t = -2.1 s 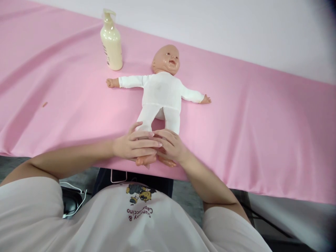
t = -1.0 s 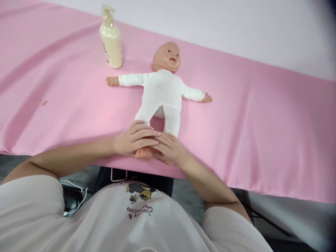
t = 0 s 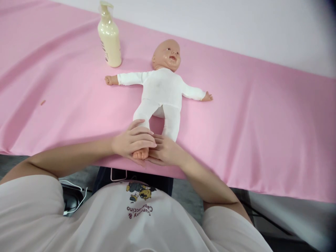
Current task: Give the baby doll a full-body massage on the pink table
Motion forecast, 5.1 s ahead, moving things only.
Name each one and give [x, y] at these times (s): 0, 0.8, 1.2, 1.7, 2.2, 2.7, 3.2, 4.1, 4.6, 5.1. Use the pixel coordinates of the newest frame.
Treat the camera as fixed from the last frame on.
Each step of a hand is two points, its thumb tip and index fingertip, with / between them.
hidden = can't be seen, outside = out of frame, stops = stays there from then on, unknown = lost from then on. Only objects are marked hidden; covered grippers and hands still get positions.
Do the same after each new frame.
left hand: [148, 164]/[154, 148] [145, 166]/[152, 143] [148, 165]/[159, 151] [148, 162]/[155, 154] [150, 157]/[156, 160] [152, 158]/[156, 141] [147, 163]/[151, 145] [143, 169]/[147, 147] [149, 161]/[147, 150] [150, 162]/[148, 158]
right hand: [144, 158]/[144, 154] [148, 153]/[151, 155] [146, 156]/[141, 150] [150, 154]/[148, 154] [154, 152]/[152, 154] [152, 152]/[148, 157] [150, 151]/[149, 154] [146, 152]/[148, 151] [148, 153]/[152, 152] [156, 140]/[153, 142]

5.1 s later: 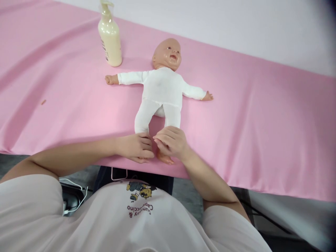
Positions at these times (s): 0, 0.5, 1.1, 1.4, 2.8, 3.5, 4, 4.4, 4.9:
left hand: [150, 161]/[149, 157] [148, 162]/[151, 162] [148, 165]/[159, 157] [149, 162]/[159, 156] [146, 151]/[160, 136] [149, 146]/[157, 138] [148, 141]/[155, 140] [150, 151]/[152, 152] [149, 148]/[152, 147]
right hand: [156, 139]/[153, 141] [160, 123]/[170, 106] [159, 124]/[180, 100] [162, 124]/[183, 102] [153, 148]/[154, 141] [153, 156]/[157, 141] [162, 137]/[162, 138] [162, 148]/[157, 149] [148, 145]/[152, 126]

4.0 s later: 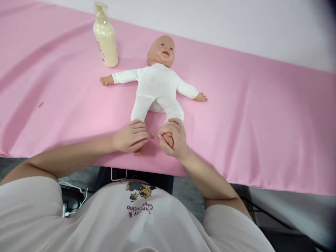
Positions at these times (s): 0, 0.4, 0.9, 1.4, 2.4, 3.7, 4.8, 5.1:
left hand: [146, 140]/[153, 139] [148, 150]/[150, 151] [147, 147]/[151, 146] [144, 135]/[148, 137] [146, 142]/[149, 144] [147, 147]/[150, 148] [147, 153]/[156, 151] [147, 153]/[156, 152]
right hand: [159, 136]/[160, 137] [160, 146]/[154, 148] [146, 144]/[149, 125] [152, 136]/[151, 135] [150, 146]/[151, 138] [150, 145]/[154, 142] [170, 144]/[158, 146] [153, 154]/[151, 145]

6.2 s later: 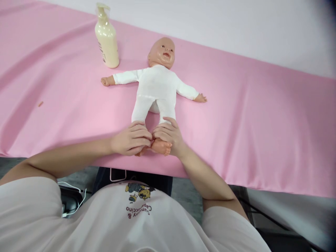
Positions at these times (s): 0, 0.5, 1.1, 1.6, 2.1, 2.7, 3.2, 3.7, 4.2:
left hand: [144, 145]/[150, 147] [146, 147]/[148, 149] [146, 147]/[151, 149] [146, 148]/[152, 149] [146, 147]/[154, 149] [147, 148]/[154, 150] [146, 149]/[152, 151] [146, 152]/[151, 154] [146, 152]/[149, 154]
right hand: [151, 140]/[154, 139] [147, 146]/[152, 139] [148, 148]/[158, 139] [152, 149]/[158, 140] [160, 144]/[157, 141] [163, 146]/[156, 146] [159, 144]/[156, 147] [157, 145]/[153, 148] [160, 145]/[151, 148]

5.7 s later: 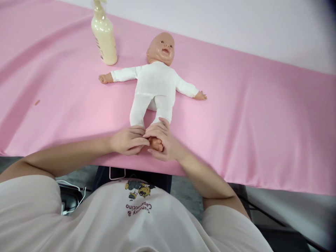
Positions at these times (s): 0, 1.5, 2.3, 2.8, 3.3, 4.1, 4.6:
baby doll in white onesie: [155, 87] [156, 87] [155, 88] [154, 89] [157, 90] [153, 96] [155, 93]
left hand: [143, 145]/[149, 146] [145, 152]/[152, 153] [145, 148]/[150, 150] [146, 157]/[145, 161] [145, 146]/[138, 151] [124, 24]/[129, 24] [157, 46]/[145, 54]
right hand: [147, 150]/[144, 139] [161, 142]/[152, 144] [148, 147]/[148, 149] [145, 146]/[146, 149] [147, 140]/[149, 146] [158, 119]/[157, 104] [157, 117]/[159, 110]

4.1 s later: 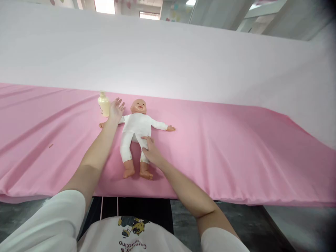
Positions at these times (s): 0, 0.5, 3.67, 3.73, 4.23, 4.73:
baby doll in white onesie: [138, 132] [140, 131] [138, 128] [139, 127] [143, 127] [141, 128]
left hand: [118, 99]/[121, 99] [138, 105]/[132, 109] unknown
right hand: [144, 148]/[141, 138] [143, 147]/[144, 141] [152, 133]/[146, 135] [152, 133]/[146, 135] [154, 133]/[154, 131] [150, 137]/[155, 128]

